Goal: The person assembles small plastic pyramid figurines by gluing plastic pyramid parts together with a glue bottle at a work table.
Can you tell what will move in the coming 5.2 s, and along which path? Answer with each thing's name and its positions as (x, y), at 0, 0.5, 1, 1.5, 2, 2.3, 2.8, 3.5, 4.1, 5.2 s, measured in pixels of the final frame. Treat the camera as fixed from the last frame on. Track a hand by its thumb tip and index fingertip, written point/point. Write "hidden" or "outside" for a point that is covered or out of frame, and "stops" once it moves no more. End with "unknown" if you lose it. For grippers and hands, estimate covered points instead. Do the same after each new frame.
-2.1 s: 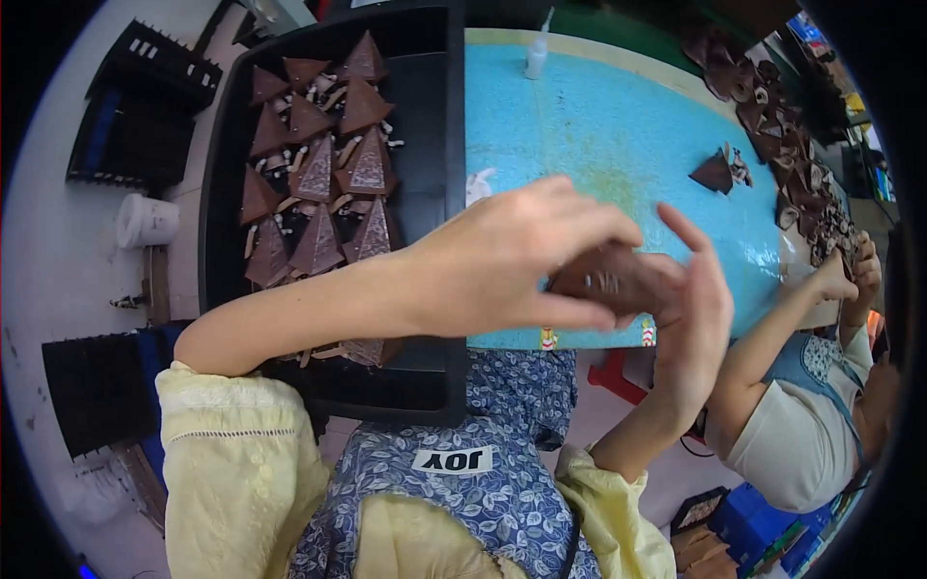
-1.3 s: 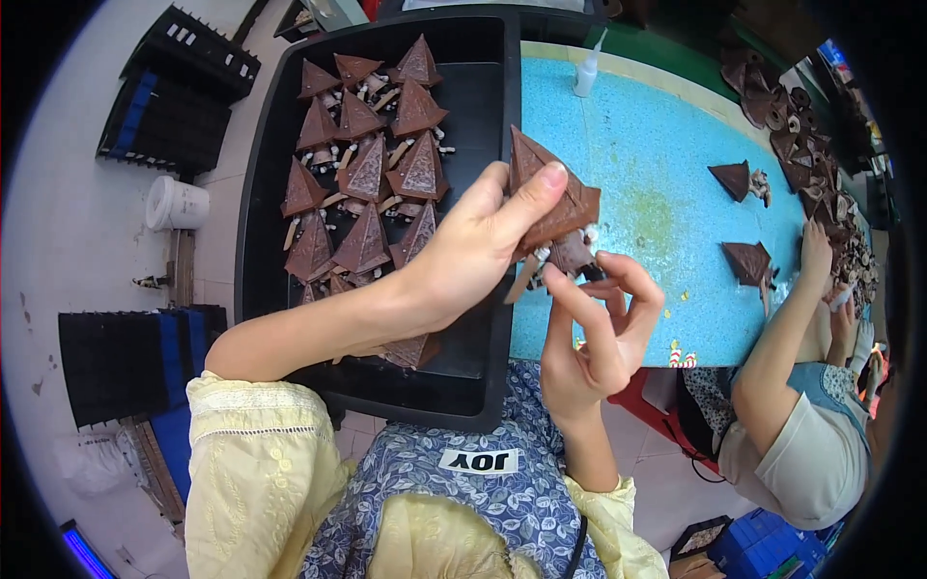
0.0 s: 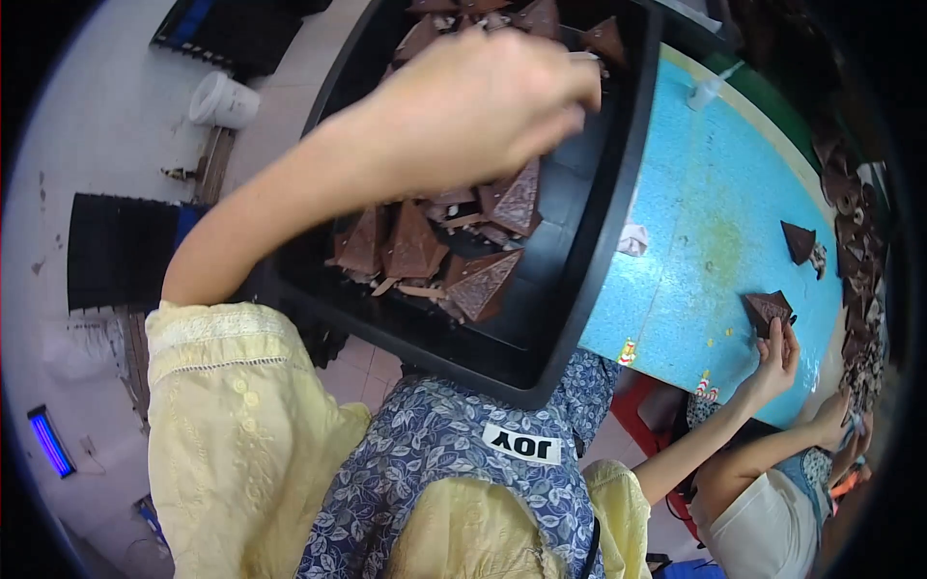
brown pyramid-head figurine: (769, 311) (753, 307) (754, 294) (738, 304) (725, 272) (713, 292) (724, 288) (591, 94) (605, 101) (585, 92)
brown pyramid-head figurine: (802, 245) (802, 245) (802, 245) (802, 245) (802, 245) (802, 245) (802, 245) (802, 245) (802, 245) (720, 261)
left hand: (572, 134)/(577, 111) (501, 322)/(523, 286) (628, 237)/(663, 187) (746, 279)/(737, 244) (733, 181)/(717, 239) (734, 172)/(736, 216) (730, 208)/(745, 253) (625, 72)/(587, 71) (588, 139)/(592, 55) (775, 242)/(745, 261)
right hand: (775, 323)/(783, 322) (759, 319)/(767, 319) (743, 322)/(772, 321) (746, 338)/(740, 302) (675, 275)/(708, 263) (662, 295)/(708, 283) (667, 332)/(711, 347) (674, 300)/(683, 297) (678, 308)/(684, 305) (703, 308)/(721, 277)

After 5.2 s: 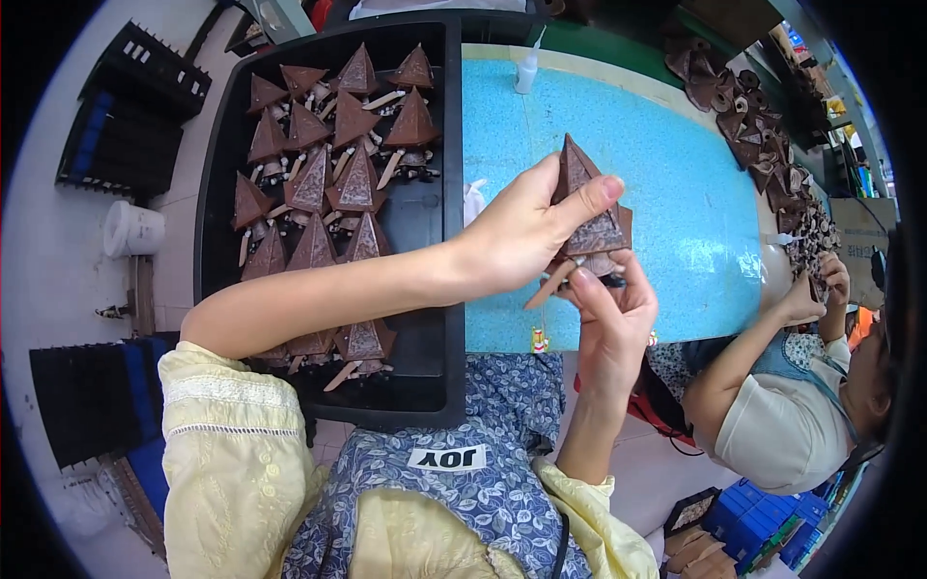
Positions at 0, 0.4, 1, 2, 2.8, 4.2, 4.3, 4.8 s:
brown pyramid-head figurine: (589, 220) (563, 221) (522, 215) (415, 174) (417, 181) (410, 196) stops
brown pyramid-head figurine: hidden (718, 193) (718, 193) (690, 187) (692, 187) (558, 221) (553, 229) (566, 198)
left hand: (620, 177)/(606, 210) (549, 145)/(596, 199) (500, 121)/(553, 181) (411, 250)/(426, 170) (411, 255)/(433, 199) (456, 325)/(459, 304) (480, 293)/(496, 239) (582, 195)/(608, 214)
right hand: (580, 272)/(594, 235) (543, 286)/(596, 245) (492, 295)/(542, 288) (670, 184)/(706, 171) (680, 183)/(702, 180) (576, 262)/(629, 221) (577, 265)/(629, 214) (609, 287)/(640, 244)

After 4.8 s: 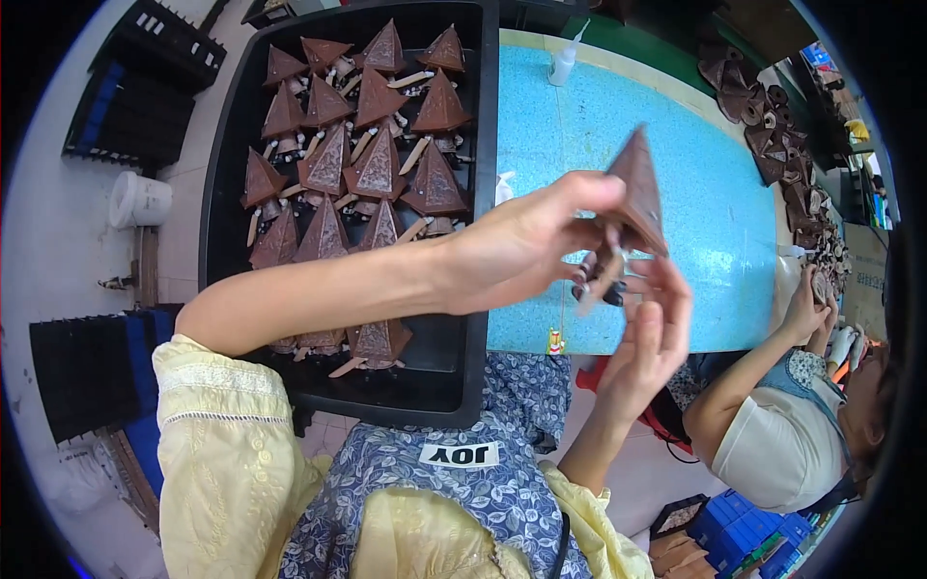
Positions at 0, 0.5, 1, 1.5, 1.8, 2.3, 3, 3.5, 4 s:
brown pyramid-head figurine: (626, 214) (594, 233) (591, 254) (601, 267) (594, 269) (590, 274) (512, 162) (448, 121) (485, 173)
small white glue bottle: (563, 62) (563, 62) (563, 62) (563, 62) (563, 62) (563, 62) (563, 62) (615, 145) (673, 319)
left hand: (623, 203)/(642, 221) (589, 174)/(623, 222) (567, 189)/(603, 231) (583, 238)/(593, 215) (575, 242)/(582, 220) (573, 241)/(588, 228) (505, 147)/(524, 117) (454, 108)/(477, 86) (487, 161)/(528, 127)
right hand: (636, 297)/(668, 254) (574, 287)/(633, 253) (581, 300)/(615, 275) (556, 312)/(624, 298) (552, 313)/(619, 302) (555, 315)/(625, 302) (615, 135)/(647, 113) (596, 150)/(596, 126) (668, 340)/(690, 292)

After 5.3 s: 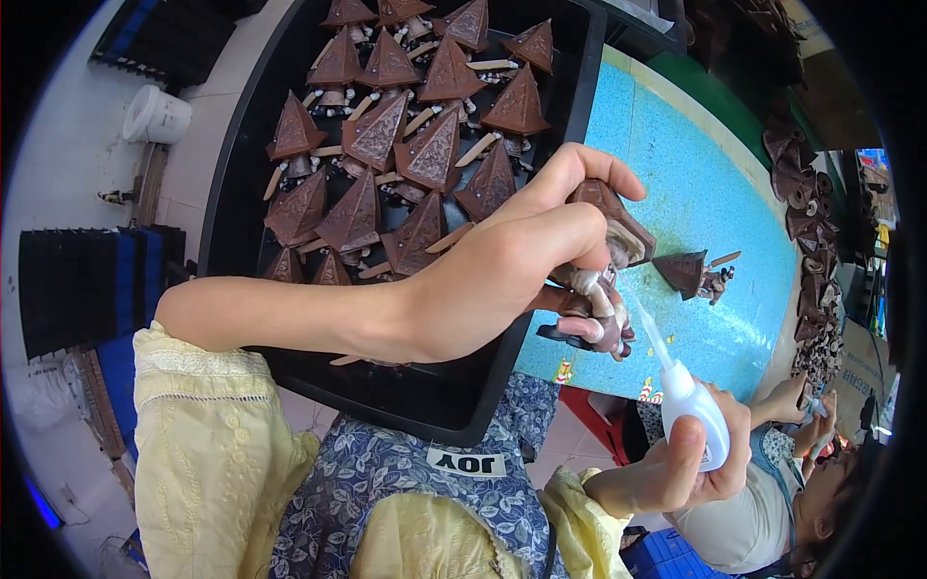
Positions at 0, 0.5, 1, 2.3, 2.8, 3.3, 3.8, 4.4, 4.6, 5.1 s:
brown pyramid-head figurine: (601, 253) (600, 252) (584, 241) (577, 282) (587, 264) (590, 264) (559, 281) (478, 295) (463, 288) (474, 279)
brown pyramid-head figurine: (690, 275) (690, 275) (690, 275) (690, 275) (690, 275) (690, 275) (690, 275) (690, 275) (690, 275) (705, 359)
small white glue bottle: (692, 415) (694, 414) (745, 310) (691, 135) stops
crumpled white cloth: hidden hidden hidden (611, 283) (645, 208) stops
left hand: (600, 246)/(628, 217) (598, 246)/(626, 216) (599, 213)/(600, 186) (621, 204)/(624, 213) (628, 246)/(616, 203) (614, 238)/(619, 203) (577, 279)/(566, 268) (482, 294)/(466, 231) (461, 285)/(452, 248) (456, 338)/(476, 300)
right hand: (677, 419)/(702, 384) (680, 413)/(702, 383) (754, 324)/(748, 282) (634, 322)/(649, 300) (666, 260)/(686, 239) (650, 327)/(686, 295) (522, 353)/(545, 306) (669, 343)/(669, 330) (693, 292)/(725, 275) (719, 361)/(673, 306)

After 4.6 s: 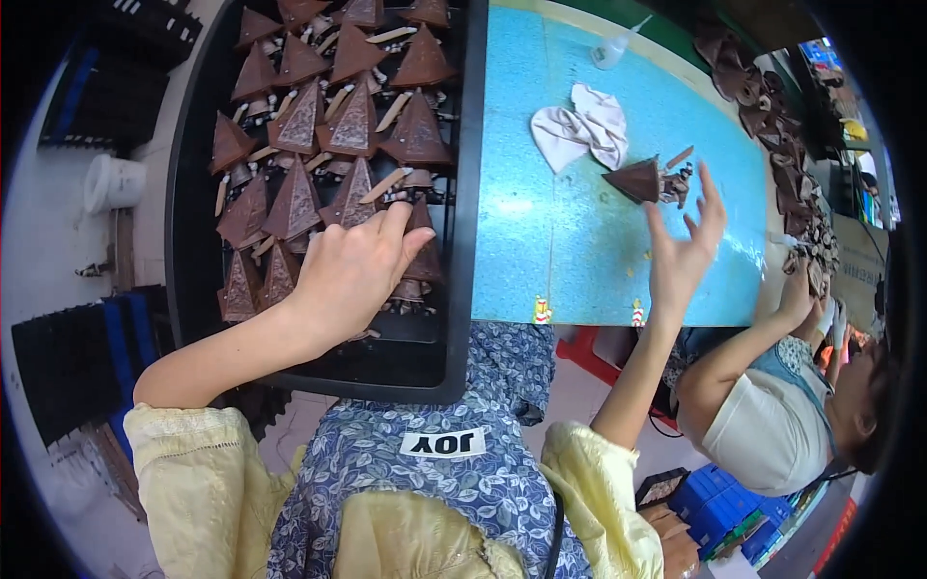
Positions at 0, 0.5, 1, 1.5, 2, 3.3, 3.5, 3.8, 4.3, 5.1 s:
brown pyramid-head figurine: (419, 249) (422, 233) hidden hidden hidden (398, 200) (406, 197) (400, 227) stops
brown pyramid-head figurine: (646, 181) (675, 245) (501, 203) (487, 214) (429, 223) (425, 332) (421, 316) (437, 309) (428, 314) (440, 301)
left hand: (415, 245)/(400, 213) (419, 297)/(428, 253) (527, 151)/(558, 178) (450, 135)/(538, 189) (404, 123)/(475, 161) (423, 328)/(400, 298) (423, 317)/(403, 298) (436, 314)/(413, 291) (410, 340)/(395, 300) (436, 362)/(420, 297)
right hand: (660, 204)/(688, 178) (702, 258)/(633, 211) (603, 262)/(481, 272) (478, 294)/(508, 255) (400, 318)/(453, 290) (432, 240)/(422, 228) (446, 243)/(429, 231) (514, 232)/(498, 188) (430, 285)/(428, 235) (471, 184)/(463, 160)

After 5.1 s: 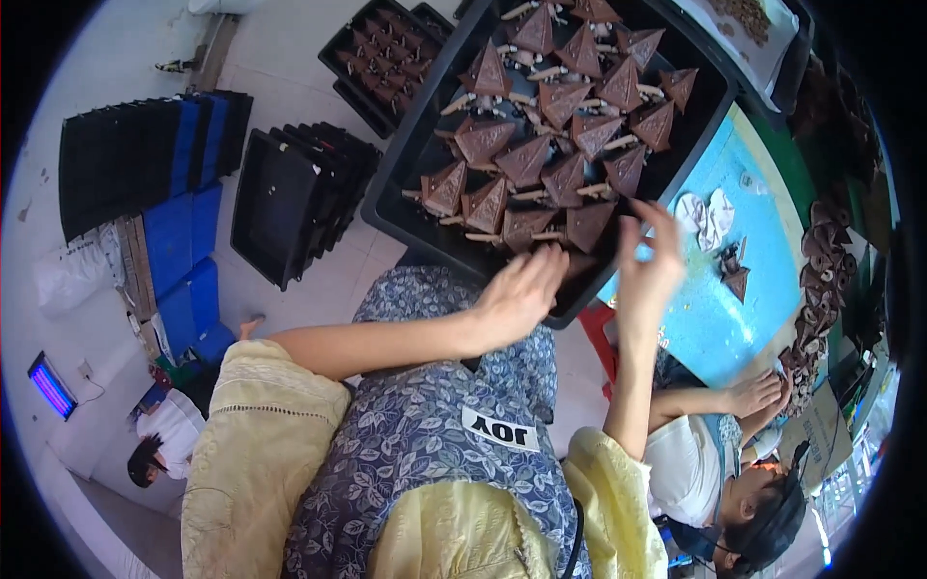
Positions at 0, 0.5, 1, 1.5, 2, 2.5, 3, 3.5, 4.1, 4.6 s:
brown pyramid-head figurine: (678, 87) (678, 87) (425, 5) (320, 11) (359, 87) hidden hidden hidden hidden hidden
brown pyramid-head figurine: (653, 126) (653, 126) (437, 65) (345, 9) (376, 66) hidden hidden hidden hidden hidden
brown pyramid-head figurine: (624, 171) (624, 171) (452, 135) (377, 7) (391, 43) hidden hidden hidden hidden hidden
brown pyramid-head figurine: (588, 226) (588, 226) (461, 217) (406, 9) (402, 25) hidden hidden hidden hidden hidden
brown pyramid-head figurine: (575, 266) (575, 266) (475, 276) (451, 15) hidden hidden hidden hidden hidden hidden
black plastic tray: (550, 152) (559, 157) (388, 155) (370, 56) (400, 72) (405, 52) (405, 52) hidden hidden hidden
empty black plastic tray: (278, 206) (278, 206) (278, 206) (278, 206) (278, 206) (297, 216) (314, 186) (512, 109) stops
left hand: (546, 296)/(562, 255) (433, 120)/(405, 95) (288, 210)/(285, 212) (393, 122)/(391, 129) (477, 83)/(472, 88) (322, 250)/(322, 239) (350, 232)/(336, 209) (643, 139)/(626, 117) (697, 144)/(721, 122) (695, 149)/(715, 120)
right hand: (637, 225)/(642, 208) (631, 250)/(661, 249) (502, 182)/(515, 177) outside (393, 20)/(379, 19) (408, 100)/(404, 95) (367, 246)/(407, 191) (720, 230)/(736, 223) unknown

